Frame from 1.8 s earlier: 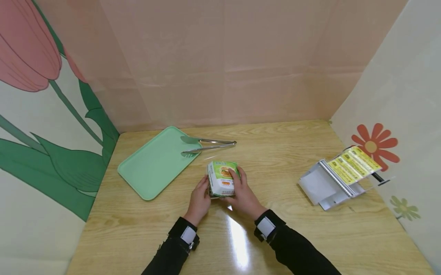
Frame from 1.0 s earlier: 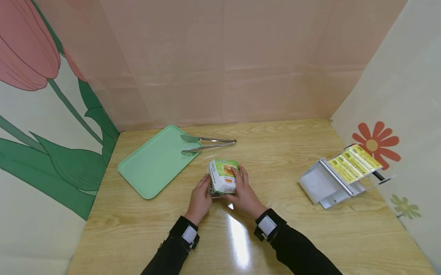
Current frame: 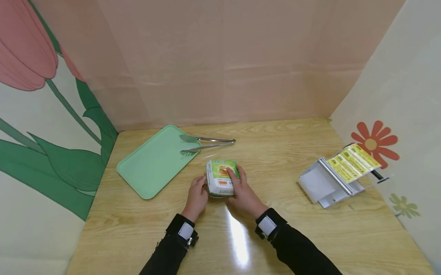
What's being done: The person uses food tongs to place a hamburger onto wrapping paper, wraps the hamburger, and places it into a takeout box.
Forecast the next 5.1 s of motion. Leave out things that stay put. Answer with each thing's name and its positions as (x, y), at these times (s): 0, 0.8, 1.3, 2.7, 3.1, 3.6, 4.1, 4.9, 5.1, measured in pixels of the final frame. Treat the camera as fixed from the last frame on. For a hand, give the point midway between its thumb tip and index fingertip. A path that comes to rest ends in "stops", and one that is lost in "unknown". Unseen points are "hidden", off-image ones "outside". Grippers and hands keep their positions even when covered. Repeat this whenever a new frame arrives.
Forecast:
right hand: (238, 184) (239, 183) (240, 182) (237, 182) (237, 182) (235, 182) (235, 180) (242, 173) (242, 173)

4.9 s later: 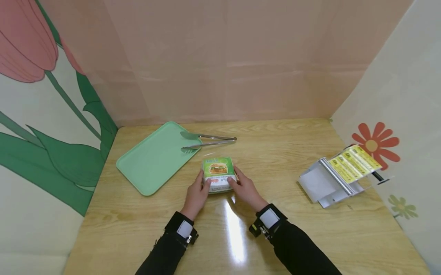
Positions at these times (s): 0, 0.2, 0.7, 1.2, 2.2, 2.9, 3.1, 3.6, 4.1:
left hand: (217, 174) (217, 175) (216, 184) (217, 183) (224, 179) stops

